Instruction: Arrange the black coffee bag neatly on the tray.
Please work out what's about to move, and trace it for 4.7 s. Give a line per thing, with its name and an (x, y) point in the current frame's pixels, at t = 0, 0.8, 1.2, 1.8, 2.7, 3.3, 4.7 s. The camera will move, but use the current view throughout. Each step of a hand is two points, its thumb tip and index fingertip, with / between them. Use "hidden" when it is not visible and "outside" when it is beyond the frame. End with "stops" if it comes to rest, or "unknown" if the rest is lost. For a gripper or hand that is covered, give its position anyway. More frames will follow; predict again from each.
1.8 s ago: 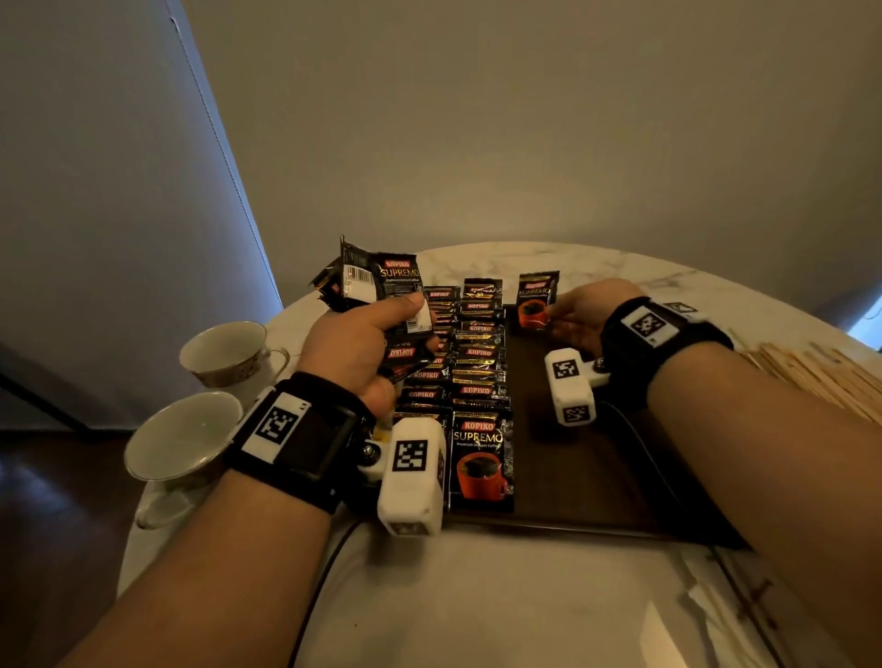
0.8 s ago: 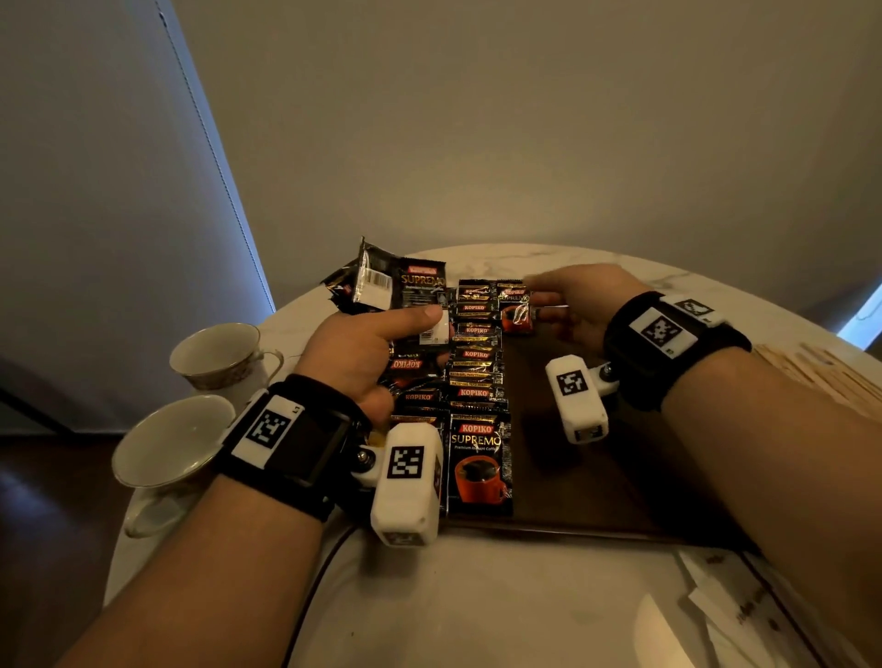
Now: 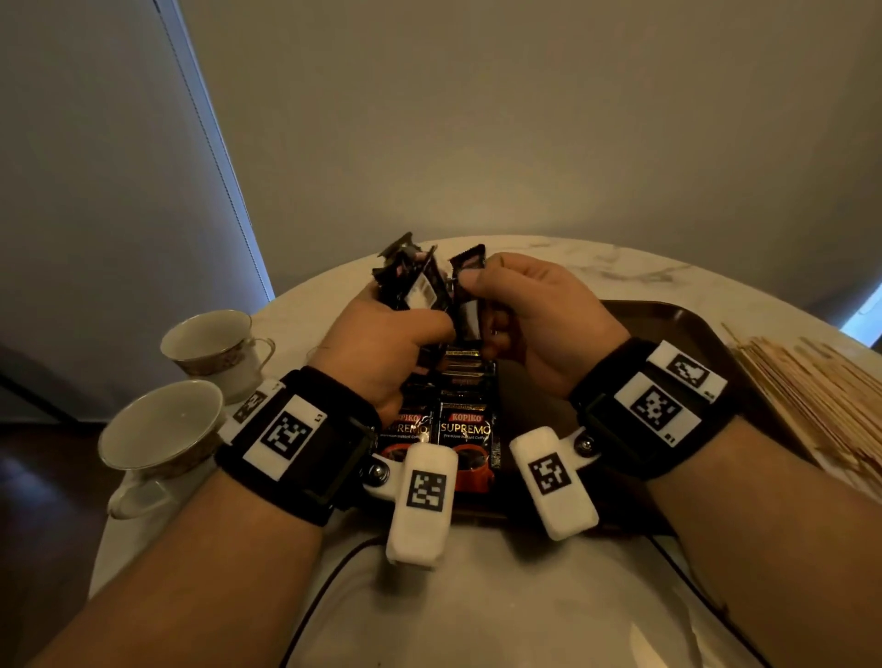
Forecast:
bunch of black coffee sachets: (411, 282) (418, 292) (389, 282) (372, 284) (370, 287) (387, 291) (407, 296)
black coffee sachet: (469, 289) (488, 310) (467, 292) (525, 309) (512, 309) (510, 310) hidden
black coffee sachet: hidden hidden hidden (386, 277) (382, 276) (401, 286) (458, 305)
left hand: (456, 330)/(456, 298) (477, 341)/(474, 309) (444, 321)/(448, 300) (418, 298)/(413, 297) (412, 295)/(405, 292) (430, 313)/(424, 305) (475, 338)/(479, 302)
right hand: (462, 279)/(474, 296) (492, 277)/(484, 269) (492, 264)/(479, 276) (547, 318)/(552, 315) (530, 314)/(539, 323) (525, 320)/(537, 325) (469, 301)/(474, 301)

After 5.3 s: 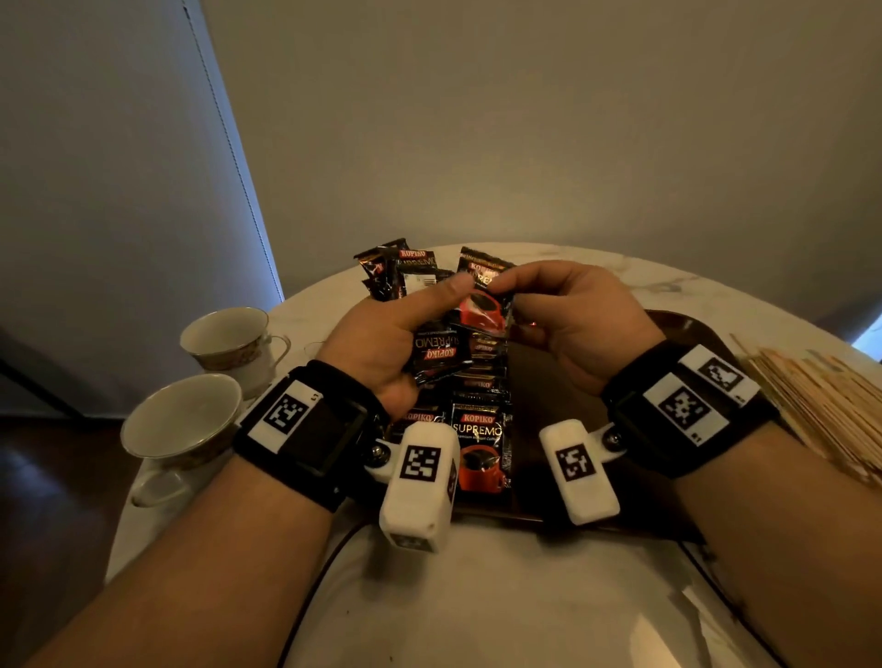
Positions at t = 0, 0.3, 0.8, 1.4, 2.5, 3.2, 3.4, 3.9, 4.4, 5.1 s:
bunch of black coffee sachets: (408, 287) (424, 296) (402, 289) (389, 290) (427, 294) (392, 297) (396, 284) (428, 285) (407, 285) (401, 283)
black coffee sachet: (482, 292) (497, 303) (476, 286) (533, 321) hidden hidden hidden hidden (526, 320) (526, 320)
black coffee sachet: hidden hidden hidden hidden (453, 327) (463, 312) (489, 286) (504, 309) (530, 276) (531, 340)
left hand: (481, 291)/(475, 297) (484, 344)/(480, 300) (469, 328)/(464, 292) (439, 295)/(440, 297) (487, 309)/(481, 303) (445, 313)/(449, 313) (471, 268)/(456, 291) (492, 331)/(479, 294) (458, 283)/(462, 300) (435, 287)/(432, 296)
right hand: (510, 307)/(495, 291) (502, 310)/(493, 266) (502, 301)/(490, 290) (556, 332)/(555, 324) (482, 338)/(493, 344) (491, 329)/(477, 303) (510, 288)/(498, 286) (527, 263)/(509, 284) (539, 294)/(539, 285) (552, 345)/(560, 344)

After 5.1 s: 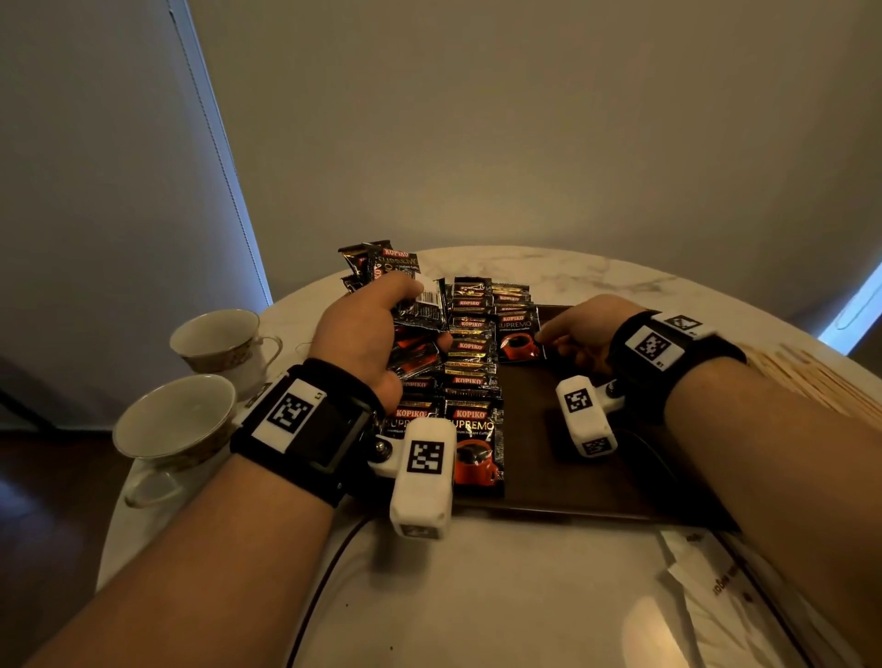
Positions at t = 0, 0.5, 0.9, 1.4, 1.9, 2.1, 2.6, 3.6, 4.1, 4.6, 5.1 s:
bunch of black coffee sachets: (393, 282) (397, 288) (429, 290) (397, 277) (406, 281) (405, 282) (436, 287) (388, 280) (384, 276) (440, 296) (491, 337)
black coffee sachet: hidden (433, 312) (478, 316) (479, 302) (475, 304) (488, 304) (493, 316) (532, 347) (520, 352) (519, 350) hidden
left hand: (427, 286)/(424, 295) (445, 296)/(436, 305) (497, 303)/(481, 312) (464, 300)/(452, 300) (457, 275)/(459, 287) (436, 258)/(452, 284) (480, 340)/(478, 303) (436, 287)/(432, 293) (432, 280)/(425, 288) (475, 312)/(474, 312) (553, 385)/(536, 351)
right hand: (539, 343)/(547, 342) (536, 323)/(542, 329) (493, 326)/(486, 321) (511, 308)/(511, 303) (478, 353)/(491, 320) (499, 318)/(490, 305) (504, 315)/(492, 291) (556, 353)/(553, 345) (542, 353)/(544, 355) (547, 312)/(544, 318) (538, 317)/(538, 357)

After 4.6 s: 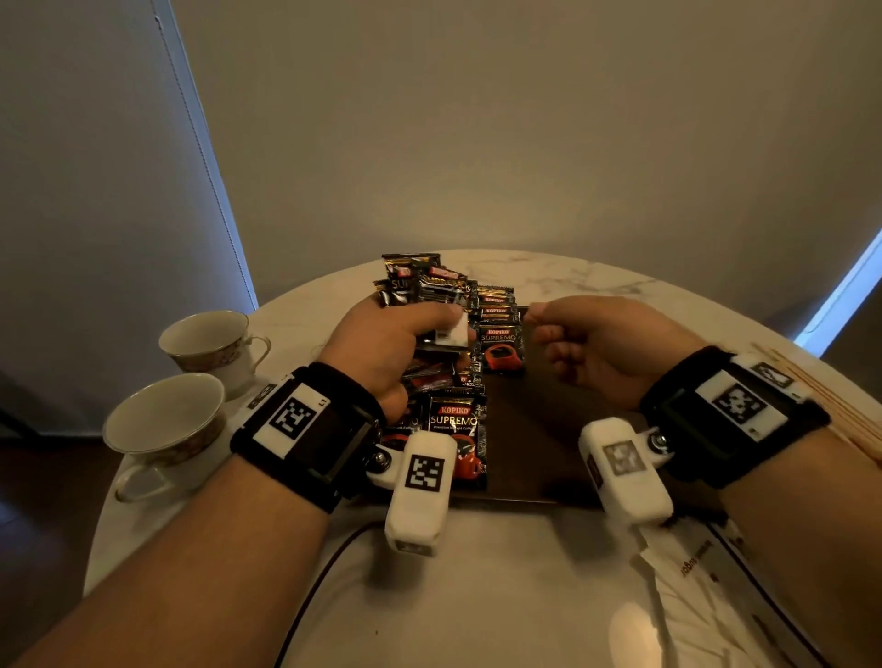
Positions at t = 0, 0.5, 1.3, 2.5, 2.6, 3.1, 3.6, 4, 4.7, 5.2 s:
bunch of black coffee sachets: (425, 296) (473, 335) (457, 329) (398, 317) (399, 317) (433, 334) (449, 344) (438, 338) (409, 325) (409, 328)
black coffee sachet: hidden hidden hidden hidden hidden (442, 329) (506, 345) (494, 334) (505, 365) (504, 369)
left hand: (458, 312)/(457, 312) (531, 381)/(516, 349) (503, 373)/(488, 327) (400, 285)/(422, 305) (400, 285)/(423, 305) (456, 309)/(453, 319) (499, 387)/(493, 347) (486, 375)/(479, 341) (436, 316)/(432, 324) (435, 322)/(435, 323)
right hand: (528, 312)/(525, 318) (516, 316)/(517, 354) (515, 362)/(496, 328) (525, 361)/(532, 363) (525, 362)/(532, 364) (517, 317)/(520, 333) (510, 359)/(495, 329) (525, 312)/(504, 324) (528, 374)/(529, 367) (526, 372)/(529, 373)

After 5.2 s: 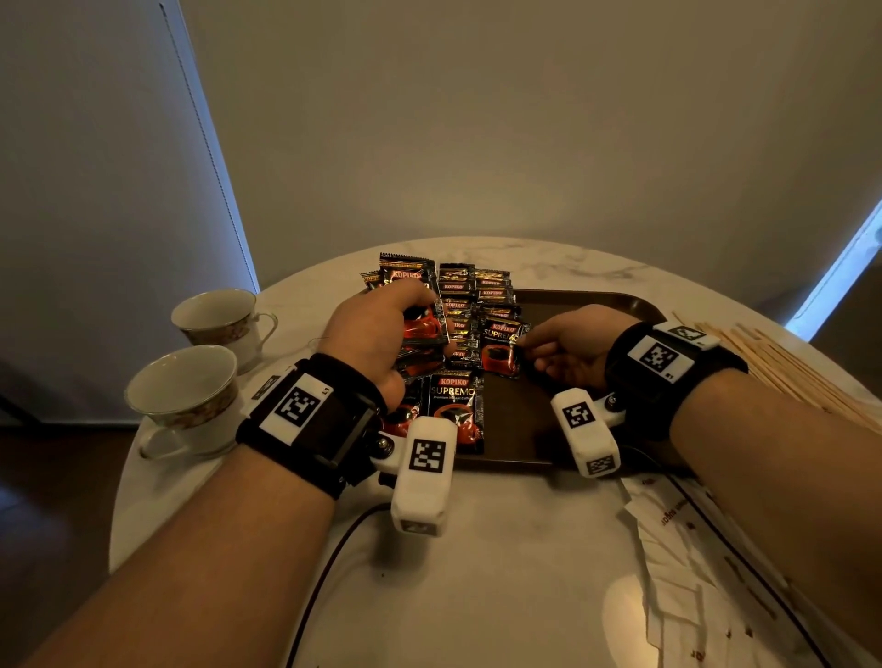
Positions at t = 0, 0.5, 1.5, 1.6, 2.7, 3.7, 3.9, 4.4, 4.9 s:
bunch of black coffee sachets: (411, 303) (414, 305) (441, 324) (443, 323) (397, 311) (447, 334) (451, 340) (419, 323) (409, 324)
black coffee sachet: hidden hidden (492, 330) (498, 331) (505, 355) hidden hidden hidden hidden
black coffee sachet: hidden hidden hidden hidden hidden (482, 338) (494, 330) (518, 332) (509, 376)
left hand: (435, 297)/(435, 299) (439, 299)/(435, 304) (500, 353)/(492, 315) (501, 357)/(498, 316) (422, 282)/(425, 291) (494, 341)/(494, 314) (505, 358)/(503, 323) (452, 303)/(454, 305) (424, 297)/(435, 302)
right hand: (521, 348)/(524, 350) (529, 328)/(523, 329) (518, 312)/(500, 316) (522, 299)/(500, 308) (529, 354)/(521, 356) (512, 313)/(497, 320) (518, 313)/(513, 315) (538, 315)/(538, 312) (535, 346)/(527, 348)

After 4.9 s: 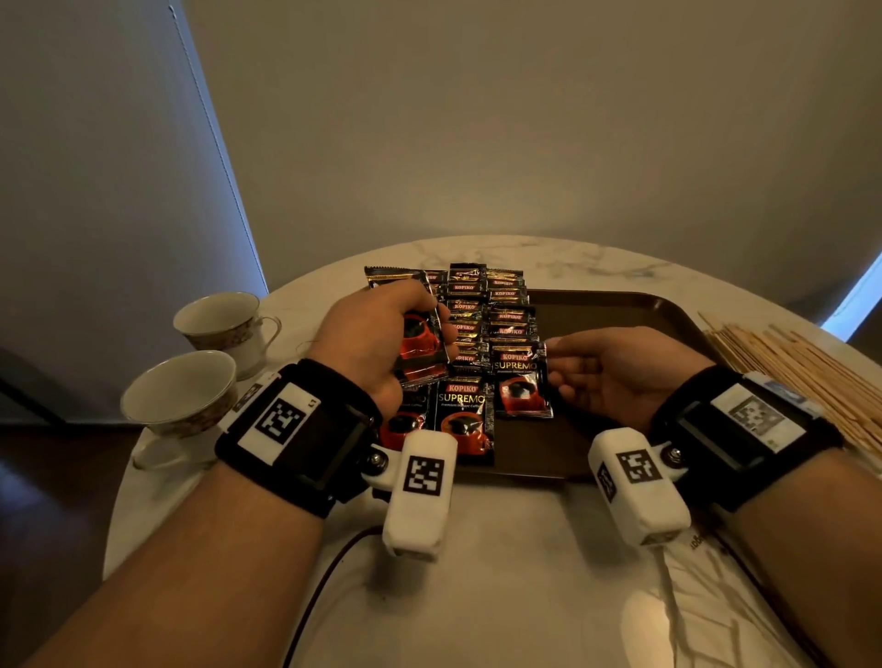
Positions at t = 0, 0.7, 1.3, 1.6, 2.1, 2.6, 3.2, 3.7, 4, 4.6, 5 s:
bunch of black coffee sachets: (415, 326) (413, 326) (446, 336) (455, 353) hidden hidden hidden hidden hidden hidden hidden
black coffee sachet: hidden hidden hidden (502, 345) (532, 371) (516, 404) (525, 418) (525, 418) hidden hidden hidden
black coffee sachet: hidden hidden hidden (455, 356) (417, 337) (419, 334) (484, 366) (512, 337) (529, 410) (522, 422) (521, 426)
left hand: (430, 299)/(442, 304) (431, 299)/(443, 306) (456, 327)/(463, 308) (514, 359)/(496, 319) (423, 312)/(429, 300) (422, 306)/(429, 292) (497, 356)/(498, 330) (503, 350)/(472, 311) (465, 397)/(468, 376) (470, 459)/(489, 399) (464, 462)/(487, 413)
right hand: (549, 350)/(541, 351) (545, 341)/(553, 369) (541, 316)/(538, 339) (530, 317)/(527, 323) (556, 346)/(553, 339) (540, 374)/(536, 370) (519, 333)/(502, 334) (540, 307)/(535, 294) (556, 379)/(551, 369) (558, 391)/(557, 403) (560, 401)/(551, 405)

